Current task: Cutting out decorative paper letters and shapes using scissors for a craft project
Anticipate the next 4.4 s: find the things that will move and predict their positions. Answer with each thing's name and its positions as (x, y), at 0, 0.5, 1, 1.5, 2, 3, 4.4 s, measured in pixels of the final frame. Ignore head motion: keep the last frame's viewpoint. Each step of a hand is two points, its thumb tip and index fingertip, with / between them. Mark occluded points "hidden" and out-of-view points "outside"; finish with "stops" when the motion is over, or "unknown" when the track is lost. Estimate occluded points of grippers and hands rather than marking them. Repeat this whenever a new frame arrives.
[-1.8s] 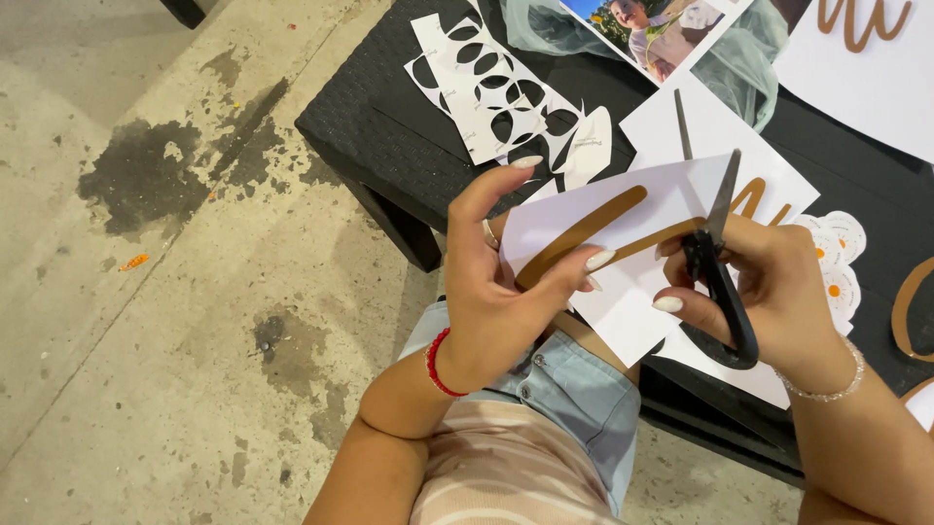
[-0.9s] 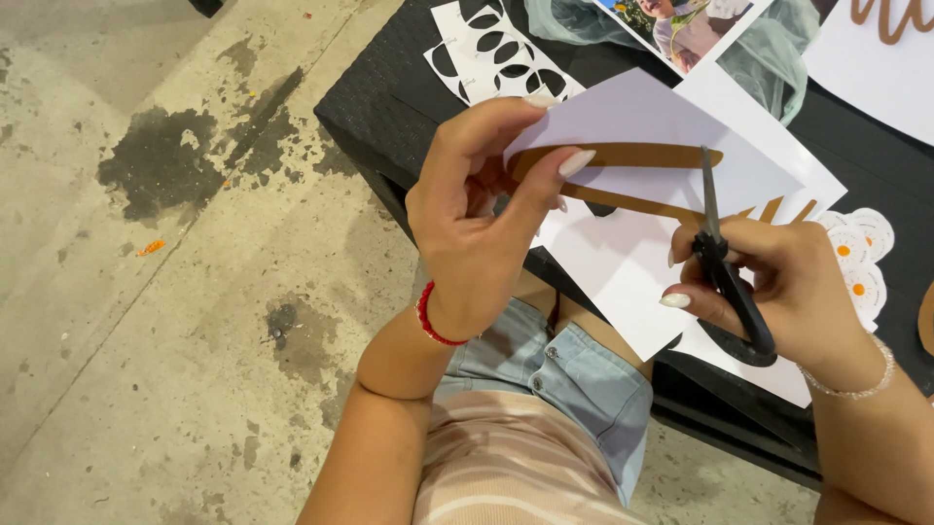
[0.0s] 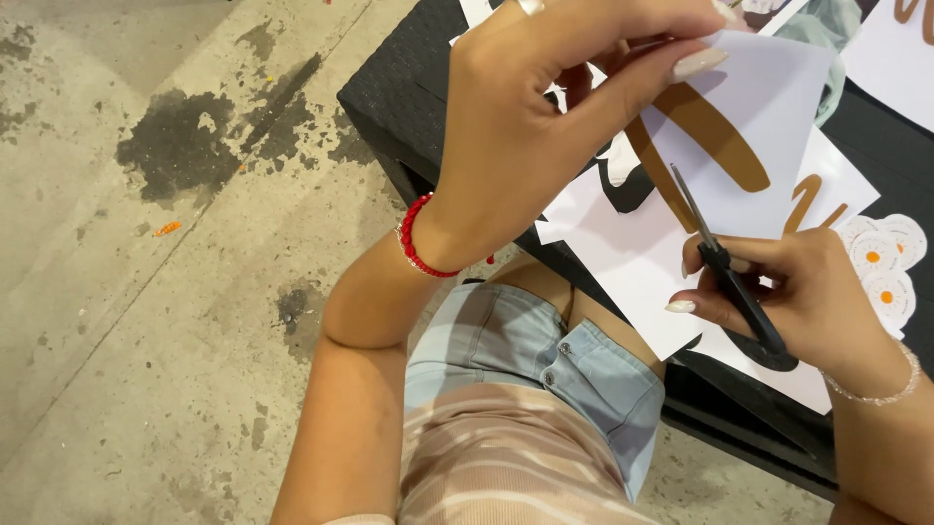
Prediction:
black-handled scissors: (714, 254) (713, 248) (715, 247) (711, 250) (712, 250) (716, 259) (732, 256)
white paper piece with gold letter V: (722, 134) (725, 129) (726, 127) (719, 139) (710, 140) (715, 165) (676, 166)
left hand: (683, 37)/(714, 45) (695, 44)/(720, 35) (703, 41)/(720, 22) (692, 58)/(706, 53) (672, 64)/(694, 60) (670, 96)/(693, 89) (637, 113)/(647, 110)
right hand: (674, 310)/(696, 284) (672, 305)/(702, 285) (675, 304)/(709, 285) (675, 317)/(698, 287) (675, 318)/(697, 288) (674, 315)/(683, 280) (739, 318)/(696, 279)

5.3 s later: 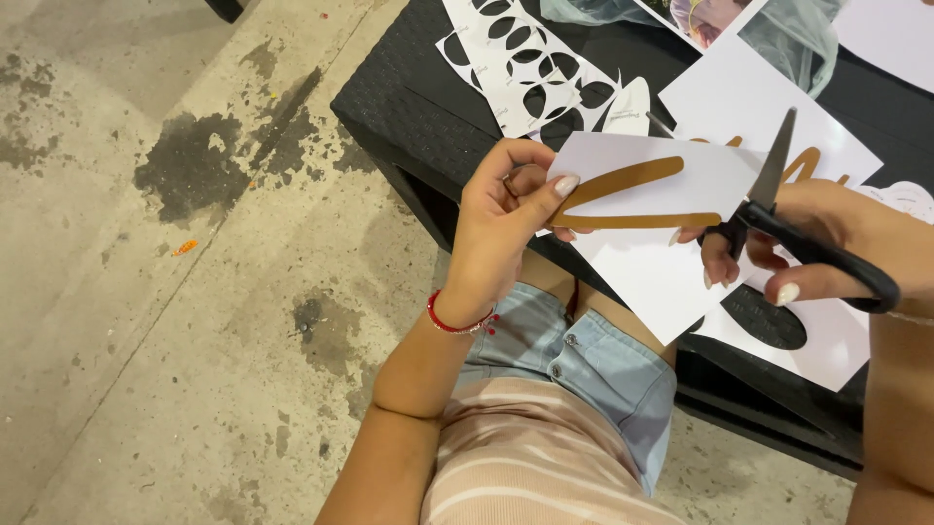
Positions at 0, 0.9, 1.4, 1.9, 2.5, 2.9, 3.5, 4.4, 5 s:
black-handled scissors: (753, 217) (772, 237) (738, 227) (730, 236) (726, 276) (706, 295) (710, 286) (693, 285) (682, 282)
white paper piece with gold letter V: (642, 181) (595, 148) (586, 154) (591, 160) (645, 235) (667, 249) (661, 242) (668, 249) (659, 246)
left hand: (564, 179)/(555, 165) (555, 193)/(534, 158) (537, 199)/(512, 161) (548, 204)/(521, 168) (586, 210)/(591, 213) (639, 194)/(624, 220) (627, 209)/(621, 201) (664, 249)/(676, 247) (659, 239)/(681, 227)
right hand: (762, 288)/(696, 252) (768, 309)/(725, 269) (740, 294)/(716, 272) (734, 303)/(718, 278) (730, 332)/(699, 301) (698, 336)/(668, 307) (696, 336)/(664, 312) (676, 325)/(652, 305) (679, 322)/(655, 300)

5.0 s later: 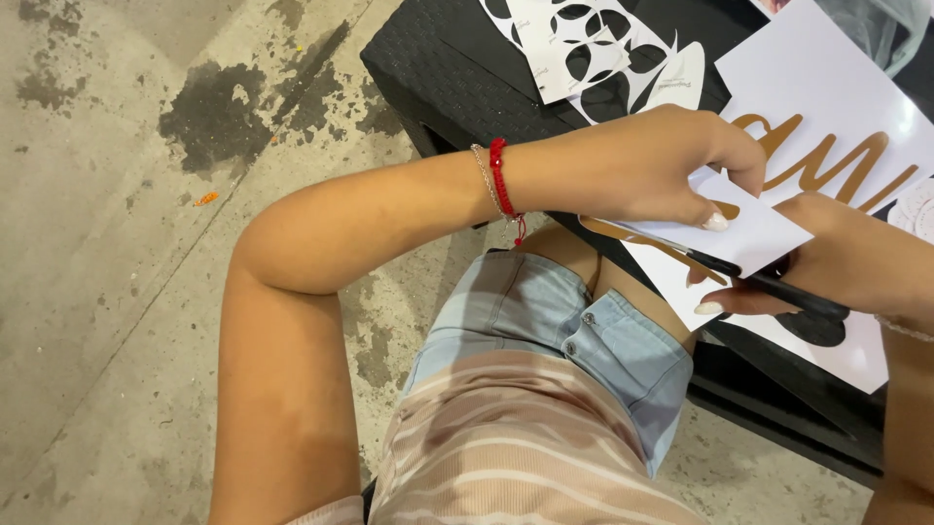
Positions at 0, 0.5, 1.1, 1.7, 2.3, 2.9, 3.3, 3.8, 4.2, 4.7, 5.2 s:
white paper piece with gold letter V: (715, 226) (703, 216) (702, 229) (704, 230) (697, 240) (700, 241) (699, 241) (719, 222) (702, 224) stops
left hand: (716, 219)/(743, 207) (709, 208)/(746, 176) (675, 211)/(710, 200) (688, 216)/(700, 207) (692, 226)/(697, 214) (692, 228)/(692, 226) (694, 228)/(681, 216) (706, 209)/(728, 190) (676, 200)/(662, 202) stops
right hand: (719, 311)/(695, 286) (717, 303)/(703, 282) (717, 331)/(698, 294) (717, 323)/(705, 284) (723, 329)/(710, 279) (725, 331)/(708, 285) (727, 331)/(710, 281) (732, 321)/(723, 280) (724, 325)/(703, 275) (725, 326)/(708, 271) (725, 322)/(710, 271)

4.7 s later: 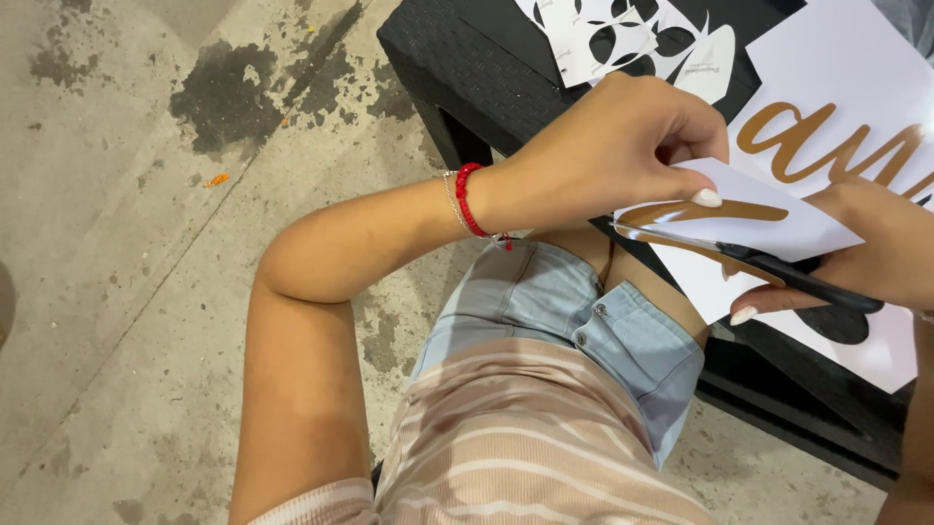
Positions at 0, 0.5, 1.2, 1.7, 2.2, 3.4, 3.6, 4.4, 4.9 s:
black-handled scissors: (749, 257) (748, 256) (744, 258) (729, 254) (714, 258) (715, 250) (712, 245) (727, 225) (733, 213)
white paper piece with gold letter V: (734, 219) (734, 216) (732, 218) (758, 213) (744, 223) (747, 206) (756, 179) (706, 93) (667, 94)
left hand: (704, 191)/(692, 198) (705, 189)/(692, 194) (707, 192)/(690, 194) (725, 187)/(696, 186) (701, 195)/(687, 184) (701, 191)/(682, 178) (709, 173)/(677, 162) (621, 126)/(625, 115) (655, 173)/(606, 95)
right hand: (745, 321)/(729, 265) (745, 317)/(731, 264) (746, 316)/(730, 272) (725, 310)/(684, 257) (704, 302)/(682, 251) (697, 300)/(705, 279) (703, 297)/(705, 280) (710, 285)/(703, 262) (712, 271)/(700, 253)

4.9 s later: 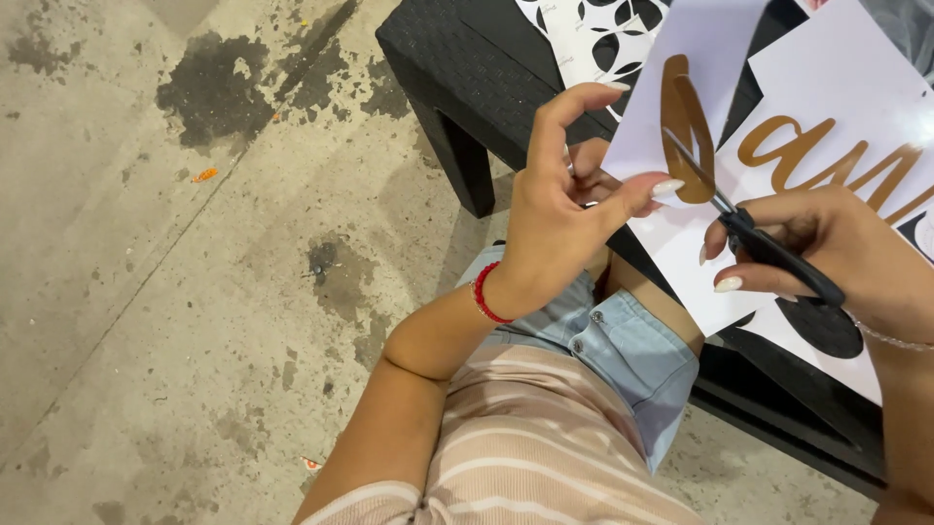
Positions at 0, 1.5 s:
white paper piece with gold letter V: (682, 102) (666, 114)
left hand: (666, 182)/(618, 101) (667, 186)/(606, 77)
right hand: (716, 281)/(704, 262) (688, 270)/(697, 257)

